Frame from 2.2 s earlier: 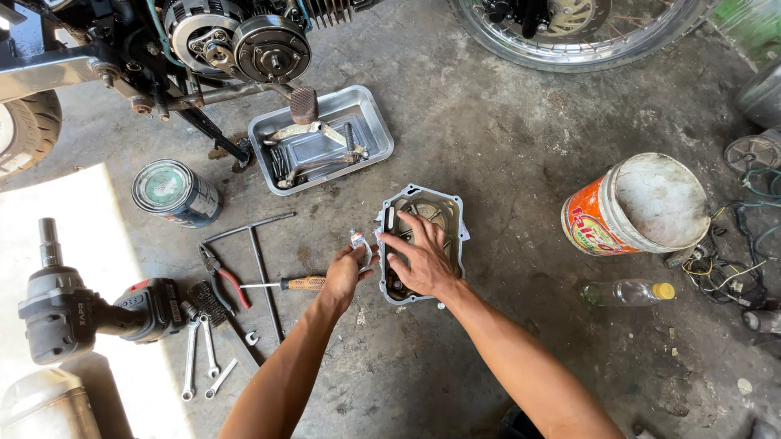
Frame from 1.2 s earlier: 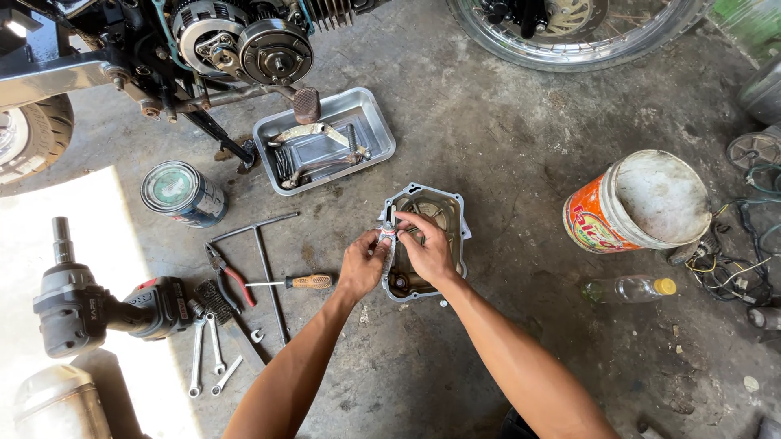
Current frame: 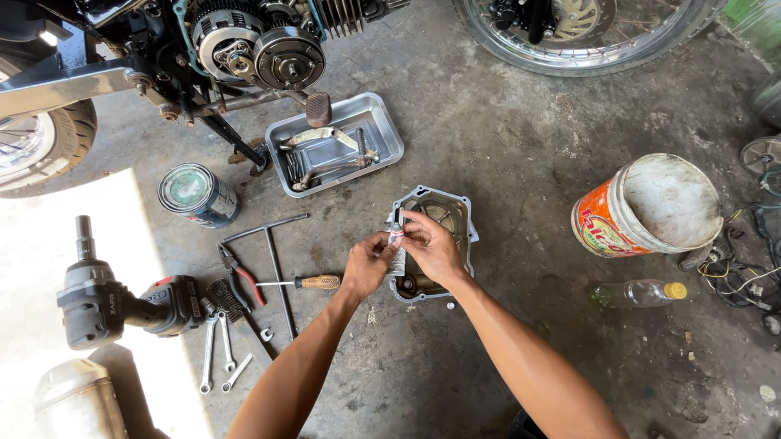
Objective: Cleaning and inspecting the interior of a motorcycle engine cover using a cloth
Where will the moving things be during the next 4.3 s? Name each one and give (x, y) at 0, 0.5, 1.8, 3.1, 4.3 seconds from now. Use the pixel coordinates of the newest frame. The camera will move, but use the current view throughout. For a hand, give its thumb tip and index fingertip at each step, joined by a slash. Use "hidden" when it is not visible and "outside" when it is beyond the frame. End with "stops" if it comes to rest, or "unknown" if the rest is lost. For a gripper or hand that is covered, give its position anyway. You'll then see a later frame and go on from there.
small sealant tube: (395, 241) (388, 235) (386, 237) (371, 236) (376, 244)
left hand: (400, 245)/(398, 248) (388, 241)/(393, 237) (385, 242)/(389, 240) (374, 243)/(380, 246) (376, 251)/(383, 252)
right hand: (401, 242)/(402, 213) (394, 240)/(394, 217) (384, 247)/(385, 222) (399, 242)/(392, 223) (421, 248)/(402, 208)

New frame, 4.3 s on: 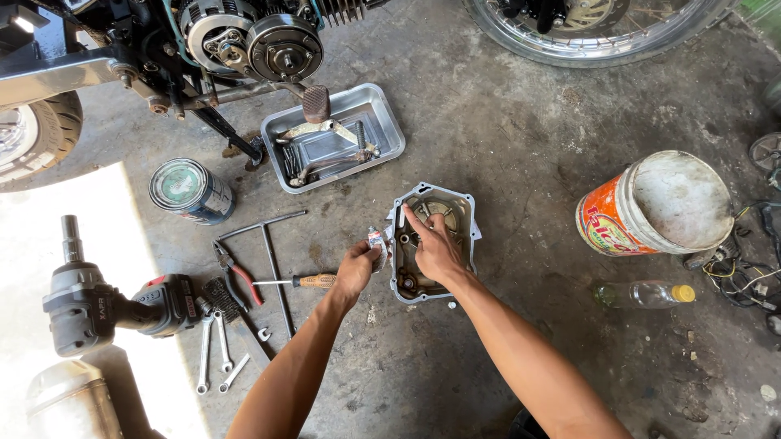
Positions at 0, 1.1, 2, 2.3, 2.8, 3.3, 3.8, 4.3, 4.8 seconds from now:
right hand: (424, 247)/(405, 206) (426, 252)/(403, 214) (425, 250)/(401, 217) (420, 254)/(399, 228) (423, 246)/(401, 213) (424, 249)/(399, 222) (421, 238)/(404, 202) (419, 251)/(397, 223) (425, 248)/(415, 207)

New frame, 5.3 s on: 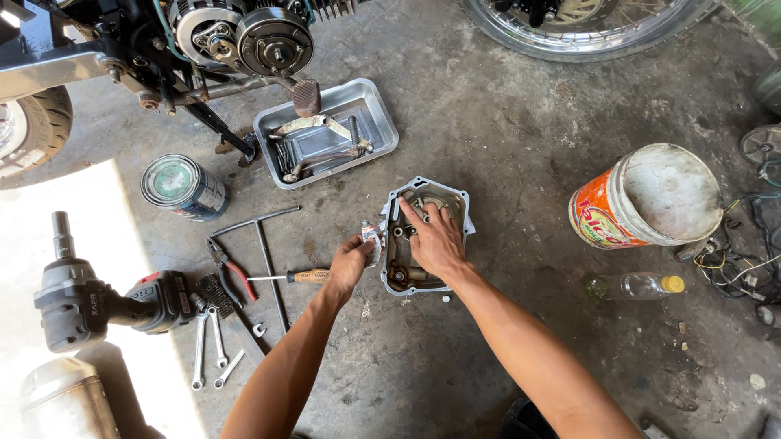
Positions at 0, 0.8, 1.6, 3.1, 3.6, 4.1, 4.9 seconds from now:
small sealant tube: (370, 238) (369, 238) (332, 257) (442, 308) (439, 318) (479, 299) (483, 296)
small white tube cap: (445, 299) (445, 299) (445, 299) hidden (466, 308) (523, 297) (510, 294)
left hand: (373, 241)/(377, 245) (374, 242)/(377, 246) (334, 261)/(333, 258) (449, 312)/(449, 304) (442, 327)/(441, 321) (479, 306)/(481, 301) (484, 307)/(484, 296)
right hand: (419, 238)/(403, 201) (420, 237)/(404, 202) (424, 244)/(400, 213) (446, 309)/(473, 276) (462, 309)/(480, 283) (514, 297)/(528, 261) (502, 296)/(512, 255)

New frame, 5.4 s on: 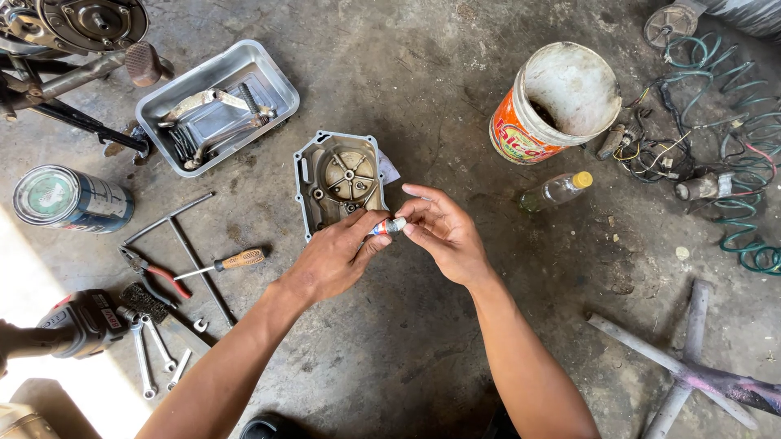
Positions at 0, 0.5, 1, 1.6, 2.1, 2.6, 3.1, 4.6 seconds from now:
small sealant tube: (381, 228) (379, 228) (379, 231) (374, 227) (380, 233) (373, 234) (381, 238) (259, 253)
small white tube cap: (400, 223) (393, 222) (393, 226) (387, 225) (390, 228) (384, 230) hidden hidden
left hand: (388, 237)/(394, 220) (381, 238)/(385, 221) (381, 240)/(383, 220) (375, 238)/(369, 224) (377, 240)/(370, 231) (375, 243)/(369, 241) (368, 248)/(368, 230) (273, 261)/(264, 247)
right hand: (406, 229)/(407, 188) (401, 227)/(396, 195) (396, 227)/(397, 192) (393, 216)/(389, 182) (396, 218)/(388, 193) (390, 224)/(381, 201) (392, 223)/(383, 204) (260, 237)/(260, 198)

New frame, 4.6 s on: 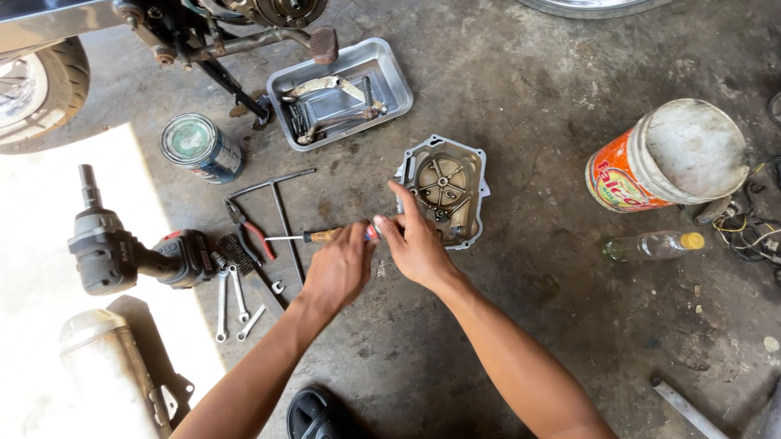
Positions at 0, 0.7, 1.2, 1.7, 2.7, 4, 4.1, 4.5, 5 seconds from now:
metal engine cover: (442, 193) (442, 193) (442, 193) (442, 193) (442, 193) (415, 189) (412, 180) (401, 128) (323, 193)
small sealant tube: (371, 233) (286, 257) (300, 249) (296, 260) (255, 273) stops
small white tube cap: hidden (279, 233) (292, 226) (298, 234) (242, 265) stops
left hand: (375, 244)/(368, 229) (285, 250)/(280, 250) (299, 240)/(293, 233) (299, 246)/(294, 242) (343, 245)/(367, 253) (362, 214)/(364, 211) (349, 190)/(369, 185) (315, 144)/(354, 119) (285, 146)/(332, 116)
right hand: (382, 219)/(388, 184) (422, 203)/(438, 169) (356, 217)/(362, 180) (352, 202)/(357, 156) (449, 140)/(452, 122) (507, 156)/(481, 153) (509, 152)/(481, 149) (564, 86)/(503, 81) (517, 129)/(450, 111)

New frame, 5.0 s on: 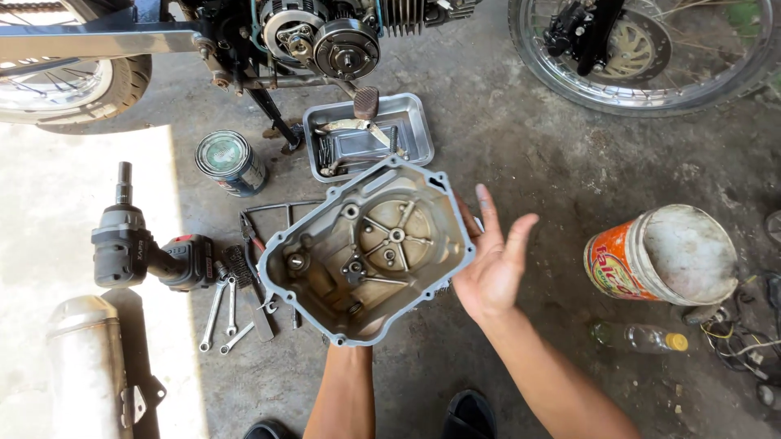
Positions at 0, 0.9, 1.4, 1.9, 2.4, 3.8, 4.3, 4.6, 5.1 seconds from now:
metal engine cover: (366, 251) (290, 281) (307, 259) (325, 243) (311, 240) (400, 224) (391, 221) (392, 219) (385, 215)
left hand: (329, 193)/(374, 172) (299, 234)/(334, 218) (304, 241)/(340, 226) (307, 240)/(346, 225) (315, 224)/(367, 205) (310, 229)/(348, 219) (326, 247)/(354, 239) (347, 263)/(359, 235) (344, 244)/(372, 235)
right hand: (541, 219)/(479, 186) (422, 294)/(405, 268) (437, 280)/(418, 250) (438, 275)/(422, 242) (442, 276)/(422, 245) (470, 233)/(462, 219) (471, 233)/(456, 226) stops

